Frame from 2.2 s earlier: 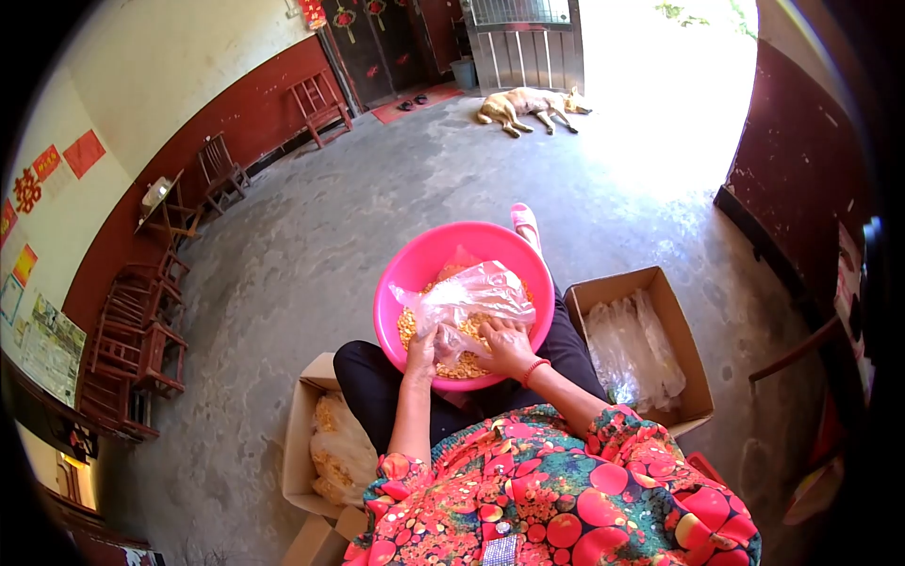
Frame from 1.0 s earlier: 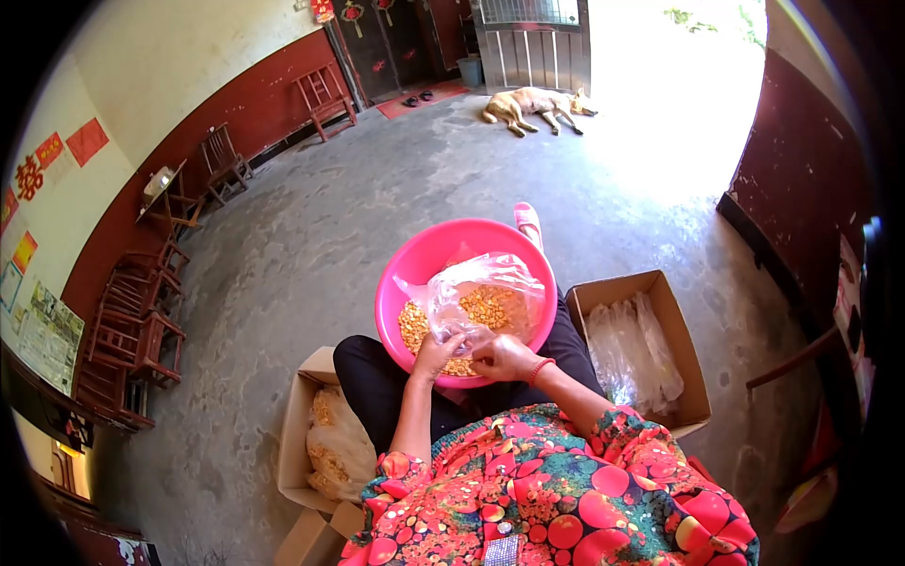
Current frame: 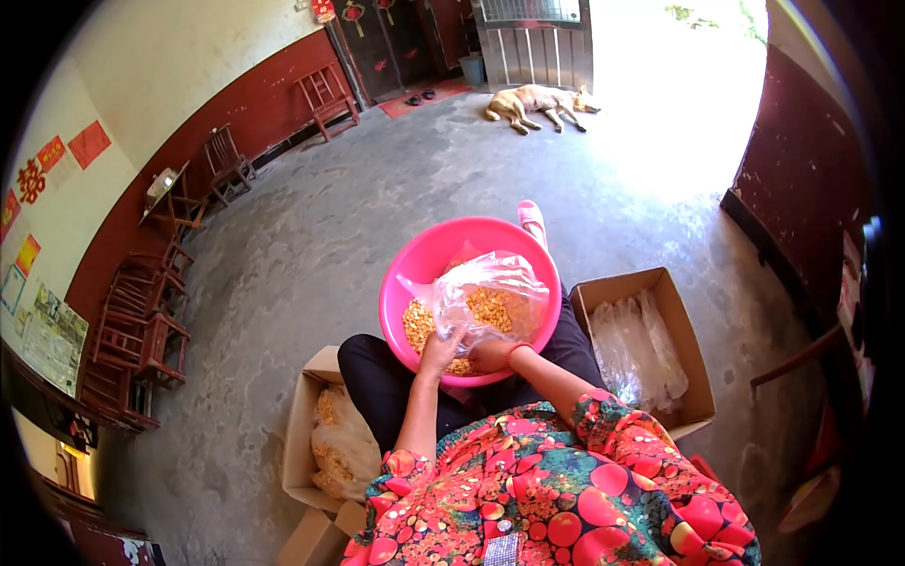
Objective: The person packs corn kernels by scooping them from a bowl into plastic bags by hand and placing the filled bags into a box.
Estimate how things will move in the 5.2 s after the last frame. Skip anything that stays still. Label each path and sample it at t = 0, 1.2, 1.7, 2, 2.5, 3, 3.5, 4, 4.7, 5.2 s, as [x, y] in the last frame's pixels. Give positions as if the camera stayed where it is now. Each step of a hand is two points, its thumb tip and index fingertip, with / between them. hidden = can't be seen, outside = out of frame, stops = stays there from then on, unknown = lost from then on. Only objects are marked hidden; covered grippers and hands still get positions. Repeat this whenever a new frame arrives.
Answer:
right hand: [472, 369]/[470, 364] [475, 311]/[473, 306] [463, 371]/[451, 366] [462, 370]/[455, 358] [469, 368]/[472, 366] [487, 326]/[484, 333] [494, 309]/[493, 300] [479, 368]/[476, 368] [479, 367]/[479, 362] [482, 321]/[475, 326]

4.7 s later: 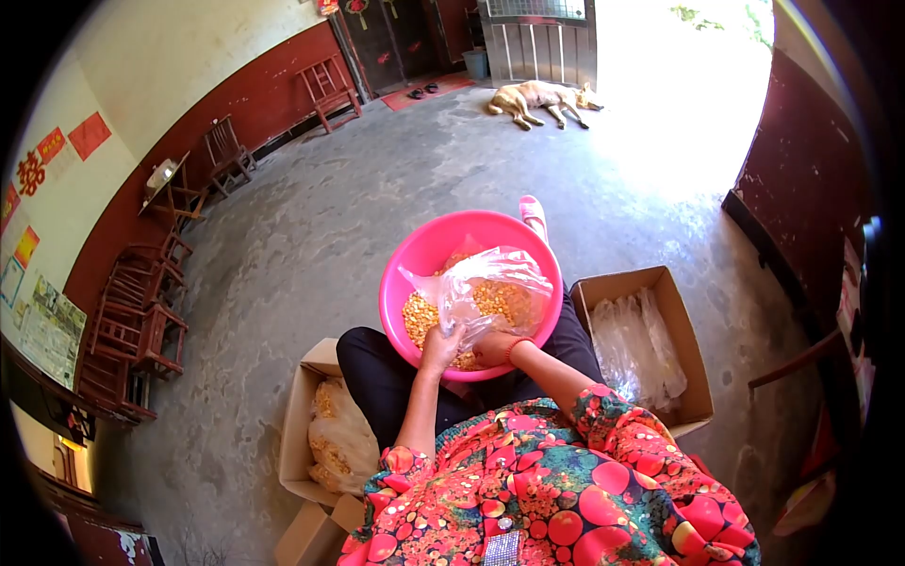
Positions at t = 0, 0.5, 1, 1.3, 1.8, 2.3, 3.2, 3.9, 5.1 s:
right hand: [479, 361]/[479, 357] [483, 315]/[476, 320] [489, 300]/[486, 301] [470, 352]/[470, 358] [479, 356]/[479, 345] [472, 361]/[471, 359] [488, 303]/[485, 305] [472, 363]/[460, 349] [477, 316]/[474, 322]

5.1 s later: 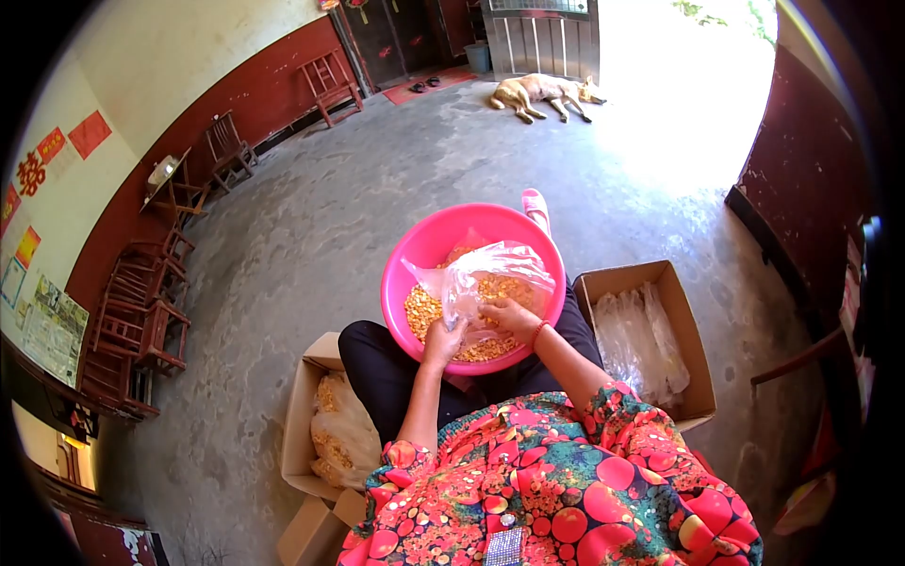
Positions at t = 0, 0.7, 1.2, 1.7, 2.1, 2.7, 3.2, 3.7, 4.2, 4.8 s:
left hand: [466, 319]/[465, 326] [466, 319]/[465, 327] [466, 320]/[465, 322] [466, 320]/[466, 323] [466, 320]/[466, 325] [466, 318]/[467, 325] [467, 319]/[467, 323] [467, 319]/[466, 328] [467, 319]/[466, 327] [446, 307]/[455, 313]
right hand: [480, 309]/[477, 315] [482, 307]/[480, 307] [479, 353]/[471, 345] [472, 359]/[471, 346] [472, 359]/[473, 355] [468, 334]/[464, 340] [476, 313]/[472, 321] [478, 310]/[475, 306] [489, 304]/[486, 297] [506, 297]/[505, 286]

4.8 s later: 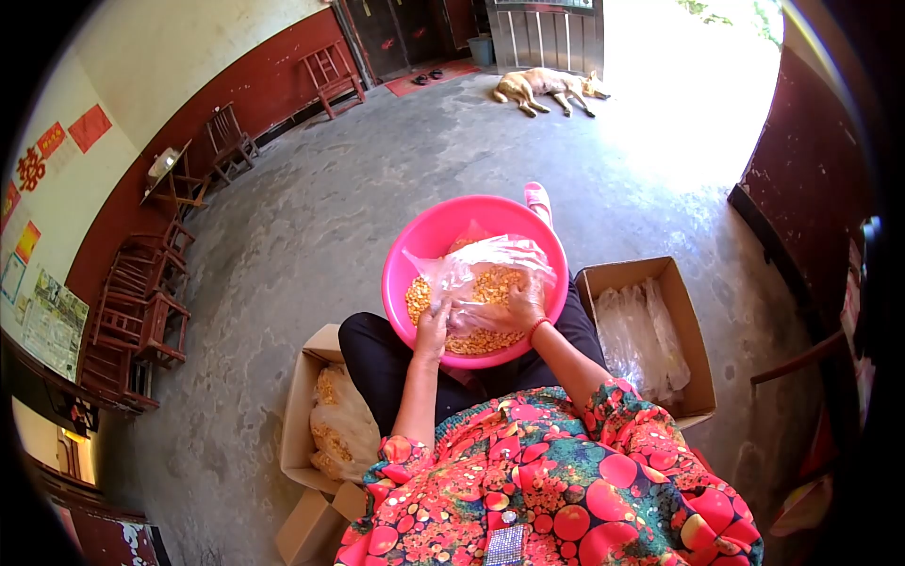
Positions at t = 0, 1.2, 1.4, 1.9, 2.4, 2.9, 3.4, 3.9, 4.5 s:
clear plastic bag: [485, 279] [459, 272] [464, 275] [464, 293] [457, 260] [432, 297] [429, 296] [457, 308] [462, 311]
left hand: [447, 299]/[456, 305] [430, 298]/[438, 296] [442, 305]/[442, 299] [477, 332]/[484, 331] [455, 307]/[441, 289] [417, 302]/[416, 276] [393, 309]/[396, 288] [433, 317]/[431, 311] [444, 309]/[438, 298]
right hand: [507, 291]/[507, 279] [507, 265]/[503, 251] [522, 266]/[528, 236] [488, 324]/[485, 313] [492, 240]/[488, 233] [451, 325]/[448, 318] [479, 274]/[476, 256] [470, 330]/[458, 324] [481, 306]/[472, 300]

